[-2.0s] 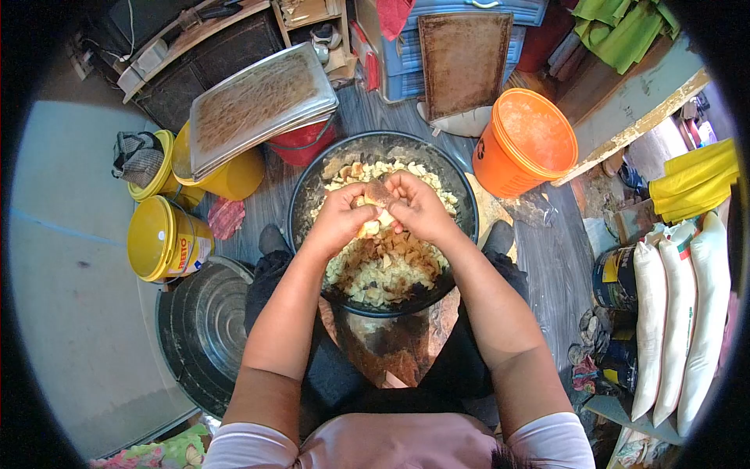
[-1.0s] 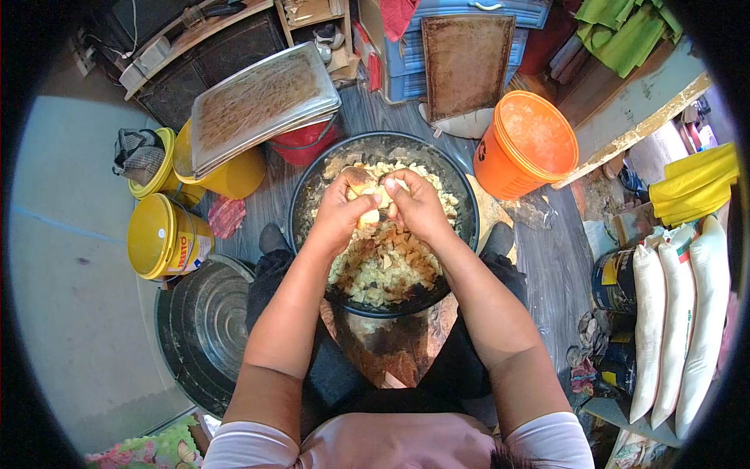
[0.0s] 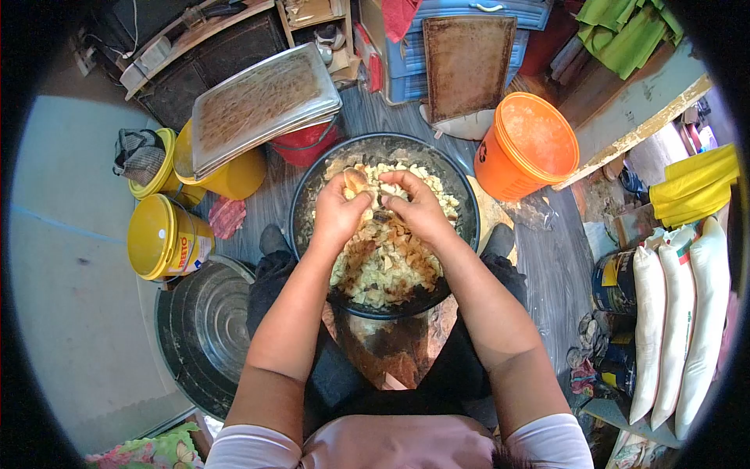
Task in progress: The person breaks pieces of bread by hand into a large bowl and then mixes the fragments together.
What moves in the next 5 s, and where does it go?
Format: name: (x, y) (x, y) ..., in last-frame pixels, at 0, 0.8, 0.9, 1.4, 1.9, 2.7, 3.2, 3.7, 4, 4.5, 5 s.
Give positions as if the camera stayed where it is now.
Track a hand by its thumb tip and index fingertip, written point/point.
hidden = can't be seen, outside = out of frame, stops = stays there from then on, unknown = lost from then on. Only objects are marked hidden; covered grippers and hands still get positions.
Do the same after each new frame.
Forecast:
bread piece with brown crust: (359, 190) (377, 197) (376, 200) (375, 197) (373, 196) (367, 193) (367, 197) (372, 200) (378, 201) (380, 194) (382, 195)
left hand: (369, 191)/(364, 180) (370, 196)/(370, 187) (373, 199)/(371, 189) (378, 198)/(372, 187) (372, 193)/(367, 184) (373, 194)/(370, 185) (369, 194)/(364, 188) (366, 198)/(373, 178) (372, 201)/(367, 195) (368, 196)/(366, 184) (372, 203)/(375, 188)
right hand: (381, 194)/(381, 177) (394, 194)/(391, 179) (386, 199)/(385, 184) (376, 205)/(381, 187) (380, 203)/(381, 186) (375, 205)/(371, 184) (379, 209)/(377, 200) (377, 210)/(375, 185) (376, 212)/(382, 196) (375, 202)/(382, 187) (378, 202)/(381, 191)

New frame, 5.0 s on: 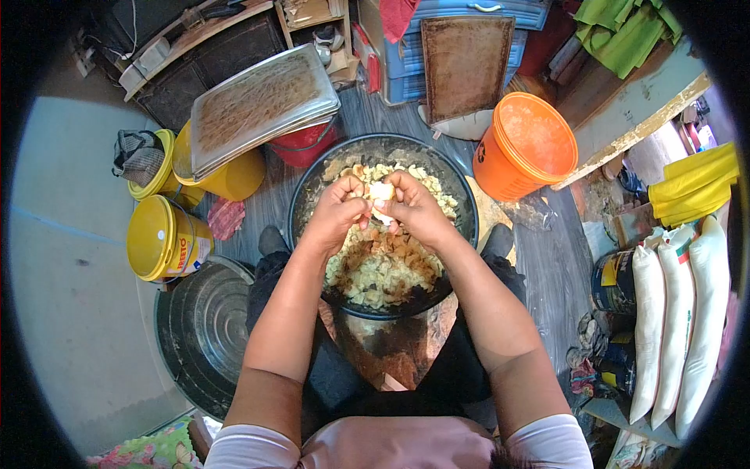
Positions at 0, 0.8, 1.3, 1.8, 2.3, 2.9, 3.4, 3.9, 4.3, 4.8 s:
bread piece with brown crust: (380, 196) (379, 183) (375, 194) (368, 195) (371, 198) (376, 195) (365, 193) (358, 188) hidden hidden
left hand: (369, 204)/(372, 189) (366, 185)/(365, 183) (373, 196)/(369, 190) (357, 180)/(367, 171) (371, 195)/(370, 182) (378, 201)/(377, 192) (374, 202)/(371, 188) (369, 197)/(362, 194) (330, 200)/(311, 181) (318, 198)/(304, 184)
right hand: (375, 203)/(379, 192) (374, 197)/(379, 175) (378, 198)/(381, 193) (371, 203)/(373, 177) (373, 208)/(376, 190) (381, 197)/(383, 184) (376, 199)/(379, 186) (377, 193)/(378, 192) (386, 198)/(387, 186) (373, 221)/(376, 197)

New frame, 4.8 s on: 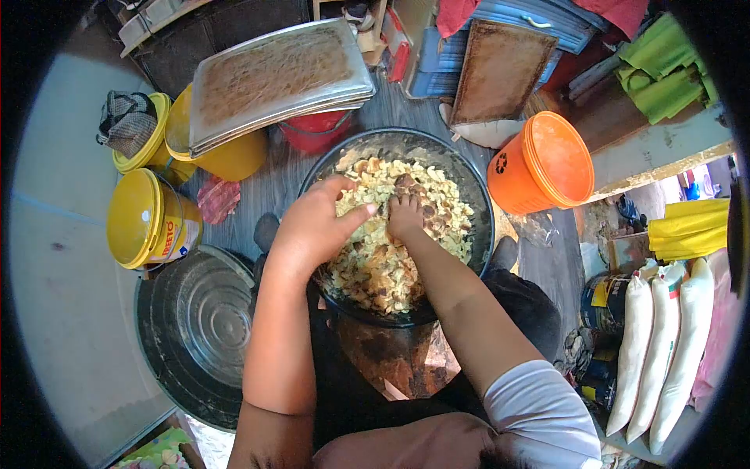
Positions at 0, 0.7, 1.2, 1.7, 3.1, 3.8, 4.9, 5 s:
handful of large golden bread chunks: (408, 193) (412, 215) (425, 216) (443, 219) (436, 211) (417, 201) stops
left hand: (371, 206)/(347, 184) (380, 208)/(354, 187) (426, 225)/(416, 184) (438, 210)/(439, 176) (420, 212)/(427, 202) (403, 195)/(402, 188) (413, 216)/(412, 199) (413, 217)/(415, 198)
right hand: (390, 222)/(395, 197) (425, 216)/(426, 217) (451, 218)/(439, 194) (492, 205)/(467, 178) (459, 224)/(439, 199) (455, 194)/(449, 190) (430, 231)/(424, 193) (428, 227)/(420, 196)

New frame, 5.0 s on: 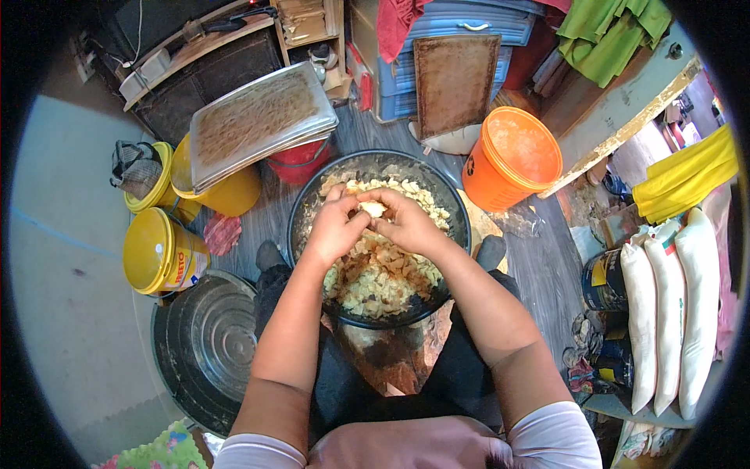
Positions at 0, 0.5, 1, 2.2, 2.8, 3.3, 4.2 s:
left hand: (363, 213)/(365, 199) (363, 204)/(365, 204) (363, 197)/(359, 195) (343, 208)/(347, 181) (351, 192)/(350, 174) (364, 200)/(371, 191) (362, 202)/(361, 193)
right hand: (374, 218)/(362, 194) (373, 201)/(374, 193) (381, 198)/(381, 185) (393, 196)/(393, 189) (379, 210)/(374, 193) (395, 196)/(385, 177) (378, 186)/(364, 196)

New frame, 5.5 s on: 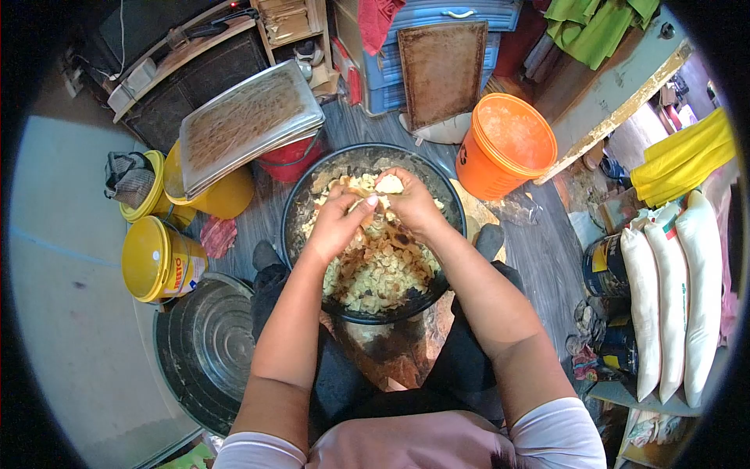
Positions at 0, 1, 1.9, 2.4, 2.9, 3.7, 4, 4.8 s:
handful of large golden bread chunks: (371, 192) (359, 195) (341, 198) (355, 190) (365, 186) (358, 193) stops
left hand: (368, 199)/(366, 200) (356, 204)/(357, 198) (331, 195)/(346, 177) (362, 200)/(358, 179) (345, 196)/(343, 172) (355, 194)/(351, 188) (343, 182)/(351, 188) (347, 186)/(349, 191)
right hand: (377, 193)/(375, 175) (372, 199)/(373, 189) (365, 205)/(365, 183) (364, 185)/(357, 188) (383, 167)/(367, 178) (367, 198)/(364, 190) (364, 196)/(358, 185) (369, 194)/(371, 185)

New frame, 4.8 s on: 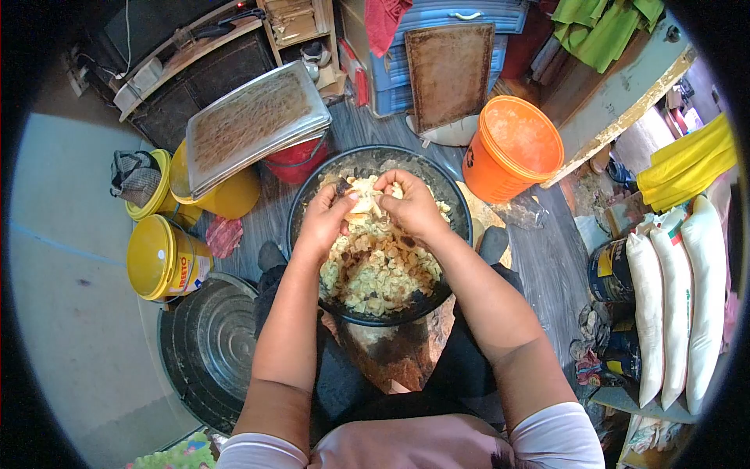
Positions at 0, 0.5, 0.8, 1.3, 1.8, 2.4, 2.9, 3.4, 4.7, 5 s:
handful of large golden bread chunks: (363, 202) (360, 201) (358, 200) (355, 202) (349, 192) (336, 208) (348, 204) (370, 201) (363, 209) (366, 212)
left hand: (353, 189)/(356, 194) (351, 185)/(360, 189) (346, 193)/(356, 184) (347, 203)/(345, 184) (352, 188)/(355, 208) (338, 213)/(343, 203) (350, 202)/(355, 189) (357, 195)/(354, 183) (361, 193)/(360, 197) (365, 216)/(363, 201)
right hand: (376, 197)/(377, 188) (367, 196)/(364, 188) (387, 179)/(381, 177) (356, 211)/(357, 197) (376, 197)/(368, 184) (374, 193)/(368, 185) (373, 220)/(371, 199) (367, 208)/(371, 181) (363, 214)/(363, 201) (361, 222)/(360, 210)

